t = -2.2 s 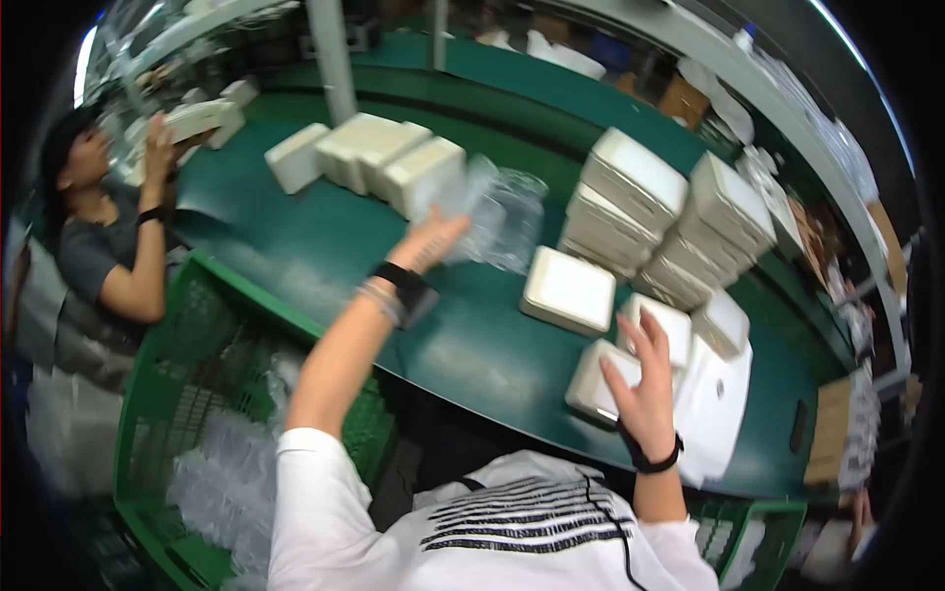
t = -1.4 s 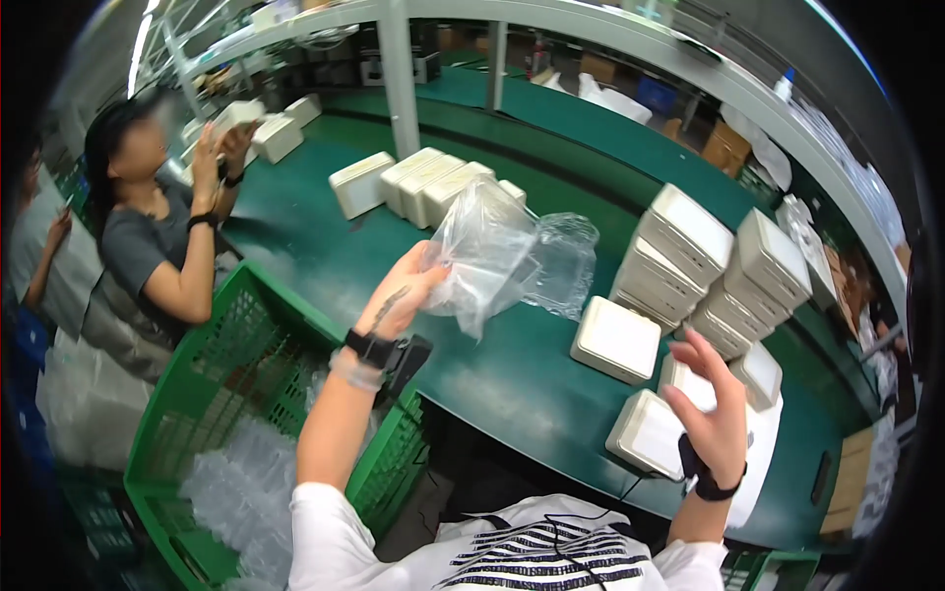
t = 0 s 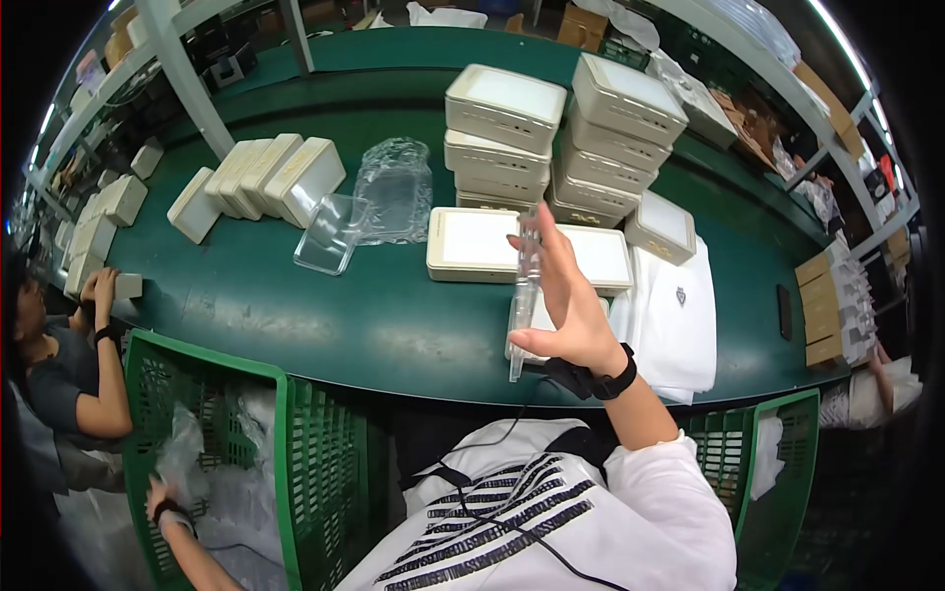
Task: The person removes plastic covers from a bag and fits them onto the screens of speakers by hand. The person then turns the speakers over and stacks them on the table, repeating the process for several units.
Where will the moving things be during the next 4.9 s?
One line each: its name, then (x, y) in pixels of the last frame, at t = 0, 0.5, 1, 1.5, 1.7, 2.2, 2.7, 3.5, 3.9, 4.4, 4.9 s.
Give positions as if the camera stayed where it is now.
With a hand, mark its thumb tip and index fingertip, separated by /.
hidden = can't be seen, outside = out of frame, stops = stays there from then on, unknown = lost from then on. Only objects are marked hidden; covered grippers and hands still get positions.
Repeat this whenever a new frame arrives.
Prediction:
clear plastic screen cover: (527, 293) (509, 361) (624, 257) (597, 261) (595, 256) (600, 257) (597, 259) (601, 247) stops
clear plastic screen cover: (521, 295) (486, 377) (529, 392) (537, 329) (545, 323) (522, 322) (524, 331) (563, 337) (566, 328) (484, 249) (488, 249)
left hand: (148, 487)/(143, 487) (474, 458)/(432, 311) (483, 435)/(515, 308) (504, 355)/(553, 269) (516, 340)/(553, 268) (493, 324)/(547, 276) (495, 332)/(534, 295) (536, 370)/(573, 305) (531, 354)/(572, 287) (445, 281)/(457, 203) (441, 280)/(449, 201)
right hand: (521, 332)/(537, 202) (519, 412)/(500, 282) (633, 312)/(652, 208) (597, 300)/(580, 213) (601, 302)/(585, 212) (633, 307)/(613, 225) (628, 308)/(610, 229) (632, 409)/(677, 301) (600, 369)/(617, 271) (520, 282)/(523, 191) (528, 286)/(531, 197)

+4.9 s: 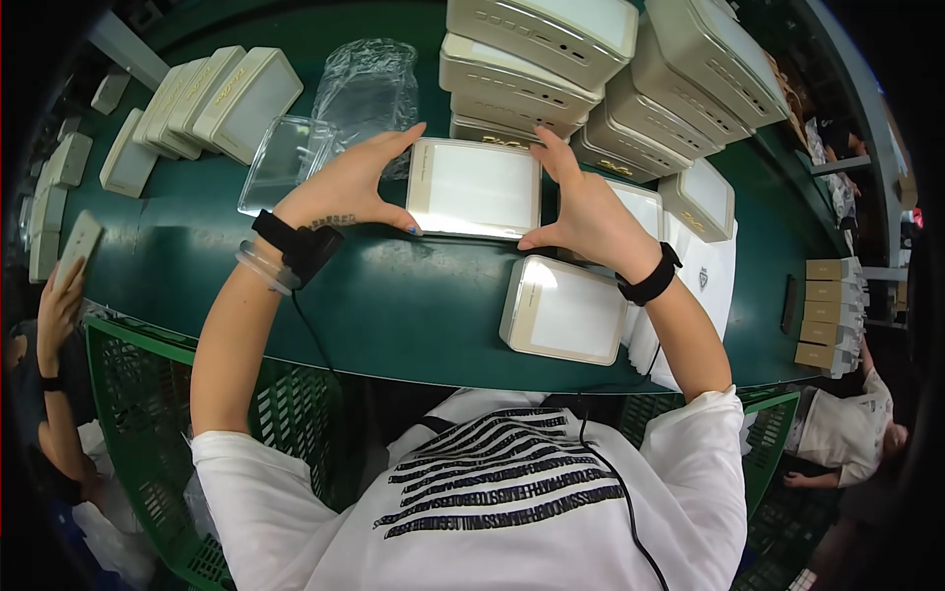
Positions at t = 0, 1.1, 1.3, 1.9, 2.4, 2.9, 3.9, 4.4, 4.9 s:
clear plastic screen cover: (632, 211) (632, 211) (632, 211) (632, 211) (619, 214) (613, 200) (616, 209) stops
clear plastic screen cover: (474, 188) (473, 182) (478, 155) outside stops
cream speaker with screen: (474, 191) (472, 187) (477, 163) outside stops
cream speaker with screen: (631, 216) (631, 216) (631, 216) (631, 216) (613, 217) (610, 205) (610, 215) stops
cream speaker with screen: (564, 309) (564, 309) (564, 309) (564, 309) (550, 305) (494, 186) (484, 183) stops
left hand: (411, 233)/(424, 123) (427, 240)/(432, 131) (400, 232)/(410, 46) (522, 2)/outside (520, 333)/(560, 230) (479, 222)/(498, 127) (336, 189)/(269, 163) (324, 214)/(268, 193) (328, 208)/(266, 180)
right hand: (525, 245)/(541, 129) (511, 236)/(498, 156) (561, 242)/(554, 117) (690, 302)/(687, 234) (632, 256)/(616, 168) (632, 247)/(625, 167) (617, 279)/(600, 226) (597, 289)/(583, 240) (527, 336)/(500, 292)

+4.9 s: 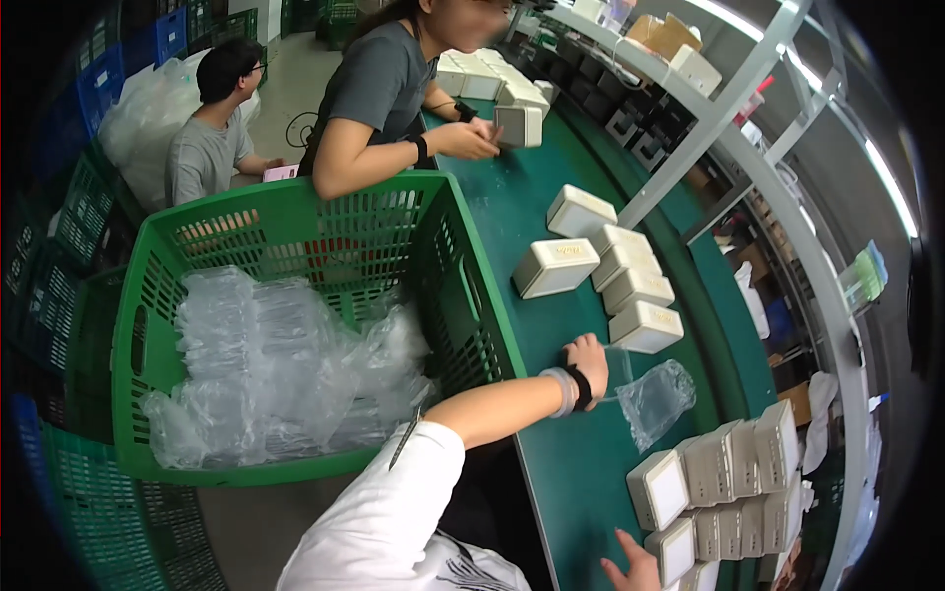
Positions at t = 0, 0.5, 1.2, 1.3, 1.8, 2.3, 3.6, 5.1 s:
clear plastic screen cover: (614, 372) (614, 372) (614, 372) (614, 372) (614, 372) (614, 372) (638, 393) (650, 398)
left hand: (584, 404)/(586, 349) (595, 391)/(598, 338) (588, 392)/(591, 337) (587, 391)/(590, 336) (584, 395)/(589, 340) (577, 400)/(584, 339) (638, 412)/(652, 346) (632, 451)/(661, 420)
right hand: (606, 562)/(620, 533) (574, 577)/(590, 541) outside outside outside/(583, 572) (572, 568)/(587, 536) (549, 589)/(570, 557) (631, 587)/(677, 552)

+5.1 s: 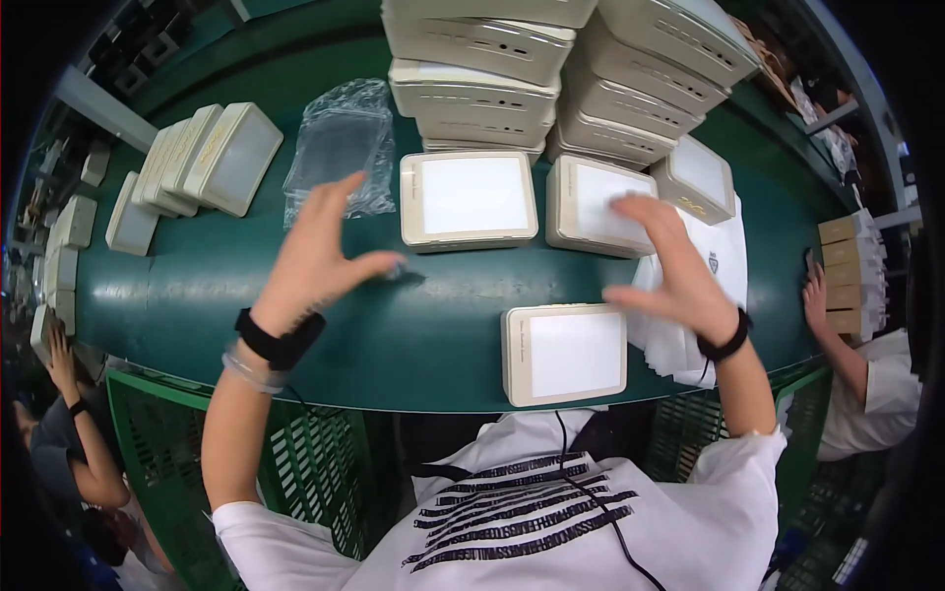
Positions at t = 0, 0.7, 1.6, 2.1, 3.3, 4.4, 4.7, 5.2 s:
clear plastic screen cover: (608, 204) (512, 192) (533, 199) (630, 194) stops
clear plastic screen cover: (334, 160) (334, 160) (334, 160) (334, 160) (334, 160) (377, 169) (488, 352) (527, 419)
cream speaker with screen: (601, 207) (508, 203) (532, 204) (623, 196) stops
cream speaker with screen: (468, 199) (447, 202) (521, 235) (577, 206) stops
cream speaker with screen: (564, 355) (564, 355) (564, 355) (564, 355) (552, 345) (516, 372) stops
cream speaker with screen: (235, 158) (235, 158) (235, 158) (235, 158) (450, 232) (463, 266) stops
left hand: (374, 239)/(350, 171) (434, 266)/(391, 175) (519, 265)/(486, 184) (506, 190)/(481, 143) (400, 201)/(404, 219) (373, 275)/(273, 174) (458, 427)/(364, 280) (486, 464)/(412, 345)
right hand: (616, 310)/(608, 219) (554, 246)/(510, 145) (583, 200)/(559, 201) (696, 216)/(697, 193) (584, 376)/(522, 330) (597, 337)/(602, 195) (597, 418)/(597, 186) (604, 474)/(700, 319)

